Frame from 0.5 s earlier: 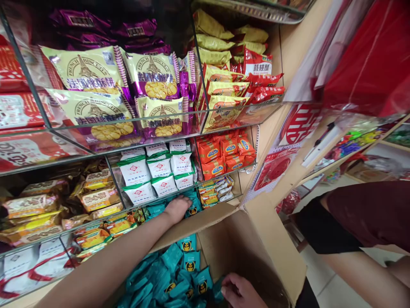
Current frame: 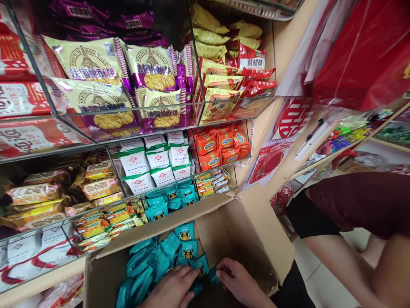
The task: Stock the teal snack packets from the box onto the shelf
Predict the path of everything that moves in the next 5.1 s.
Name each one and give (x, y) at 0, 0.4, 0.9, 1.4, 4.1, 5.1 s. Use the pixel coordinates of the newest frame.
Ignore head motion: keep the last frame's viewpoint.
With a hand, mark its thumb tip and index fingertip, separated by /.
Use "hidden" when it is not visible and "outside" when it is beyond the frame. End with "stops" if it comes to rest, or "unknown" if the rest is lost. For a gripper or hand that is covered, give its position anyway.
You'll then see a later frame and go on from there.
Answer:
teal snack packet: hidden (188, 253) (199, 262) (209, 260) hidden hidden
left hand: (189, 292)/(201, 273) (179, 289)/(186, 268) (199, 260)/(195, 259) (203, 248)/(198, 253) (181, 192)/(181, 188) (144, 281)/(154, 282)
right hand: (219, 273)/(218, 276) (219, 272)/(218, 276) (218, 260)/(217, 264) (223, 243)/(221, 254) (215, 277)/(213, 280) (214, 283)/(213, 286)

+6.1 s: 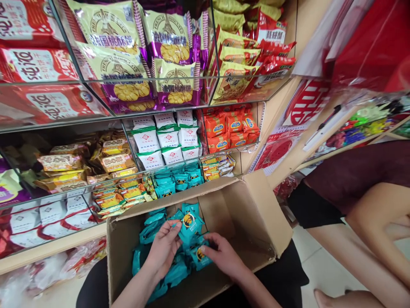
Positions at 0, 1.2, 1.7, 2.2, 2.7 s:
teal snack packet: (188, 224) (176, 185) (187, 176) hidden hidden
left hand: (182, 223)/(180, 224) (177, 182)/(172, 176) (182, 177)/(185, 172) (184, 179)/(184, 168) (184, 181)/(182, 169)
right hand: (202, 246)/(203, 239) (202, 252)/(202, 253) (201, 254)/(200, 252) unknown

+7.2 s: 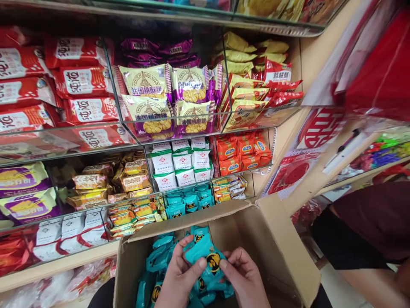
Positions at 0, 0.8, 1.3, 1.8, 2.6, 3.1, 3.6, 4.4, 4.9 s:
teal snack packet: (207, 258) (199, 202) hidden hidden hidden hidden hidden hidden hidden
teal snack packet: hidden hidden hidden hidden hidden hidden hidden (220, 277) (230, 281)
left hand: (205, 261)/(197, 243) (195, 205)/(197, 203) (197, 207)/(197, 188) (199, 205)/(199, 193) (206, 192)/(208, 188) (208, 190)/(210, 180) (209, 191)/(210, 181) (217, 285)/(222, 278) (225, 269)/(221, 271)
right hand: (223, 264)/(229, 273) (227, 271)/(232, 279) stops

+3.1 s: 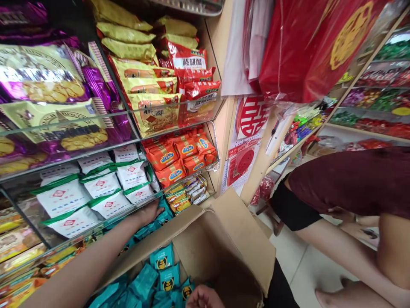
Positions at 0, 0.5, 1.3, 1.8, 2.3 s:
left hand: (163, 208)/(165, 195) (165, 208)/(167, 195) outside outside outside/(164, 292)

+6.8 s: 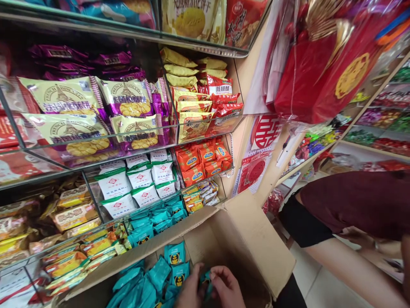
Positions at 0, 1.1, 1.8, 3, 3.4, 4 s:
teal snack packet: (206, 283) (193, 303) (161, 217) hidden hidden hidden
teal snack packet: hidden hidden (194, 296) (194, 296) (195, 301) (181, 266)
right hand: (211, 274)/(213, 275) (199, 302)/(197, 300) (255, 232)/(258, 242) unknown

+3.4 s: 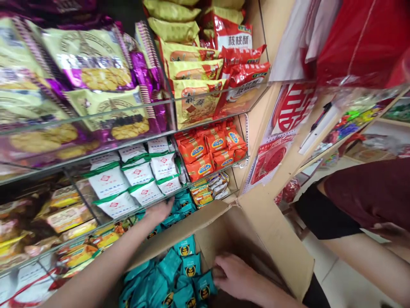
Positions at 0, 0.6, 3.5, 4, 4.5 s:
teal snack packet: (204, 287) (190, 253) hidden hidden hidden
teal snack packet: hidden hidden (197, 260) (192, 265) (192, 274)
right hand: (217, 282)/(212, 271) (192, 285)/(192, 275) outside/(199, 300) (194, 290)/(189, 270) (197, 278)/(195, 268)

